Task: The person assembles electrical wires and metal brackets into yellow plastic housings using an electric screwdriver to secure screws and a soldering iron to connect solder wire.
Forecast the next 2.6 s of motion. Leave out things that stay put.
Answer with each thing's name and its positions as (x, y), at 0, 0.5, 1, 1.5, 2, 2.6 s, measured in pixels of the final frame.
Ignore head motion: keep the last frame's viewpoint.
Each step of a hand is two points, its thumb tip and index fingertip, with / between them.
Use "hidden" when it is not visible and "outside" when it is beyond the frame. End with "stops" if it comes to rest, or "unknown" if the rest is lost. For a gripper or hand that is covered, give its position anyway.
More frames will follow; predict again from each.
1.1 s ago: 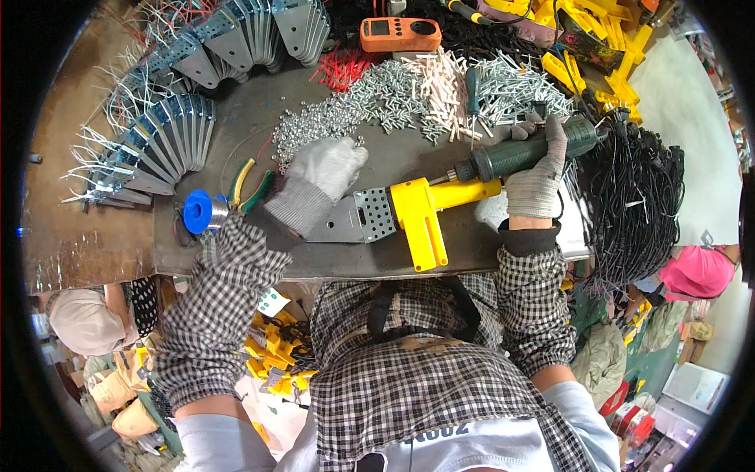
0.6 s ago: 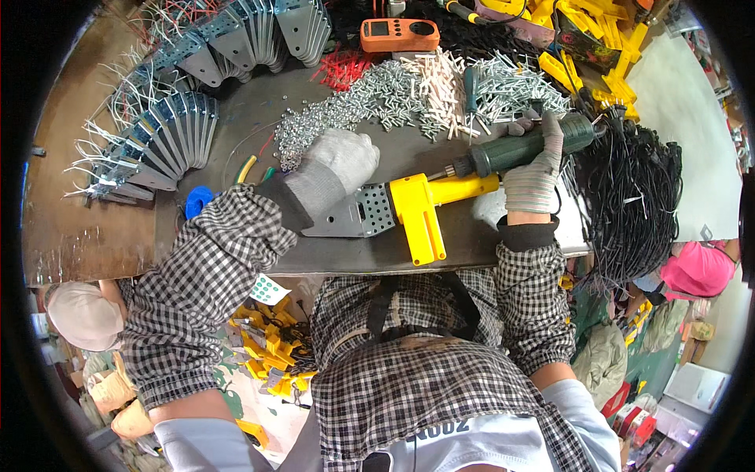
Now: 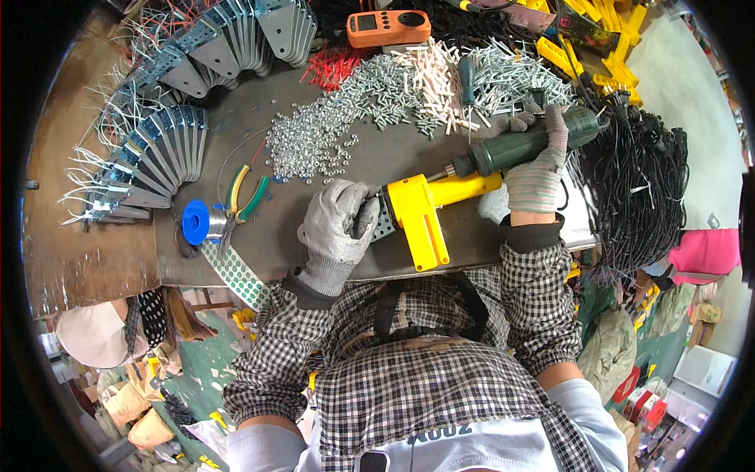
dark green electric screwdriver: (526, 144) (525, 145) (527, 146) (529, 144) (552, 170) (542, 176)
left hand: (370, 203)/(366, 192) (372, 205)/(369, 194) (387, 212)/(374, 196) (387, 214)/(379, 192) (337, 170)/(336, 169) (377, 224)/(371, 218)
right hand: (555, 109)/(540, 111) (556, 111)/(541, 117) (554, 110)/(542, 120) (553, 109)/(541, 115) (582, 140)/(567, 136) (572, 148)/(553, 143)

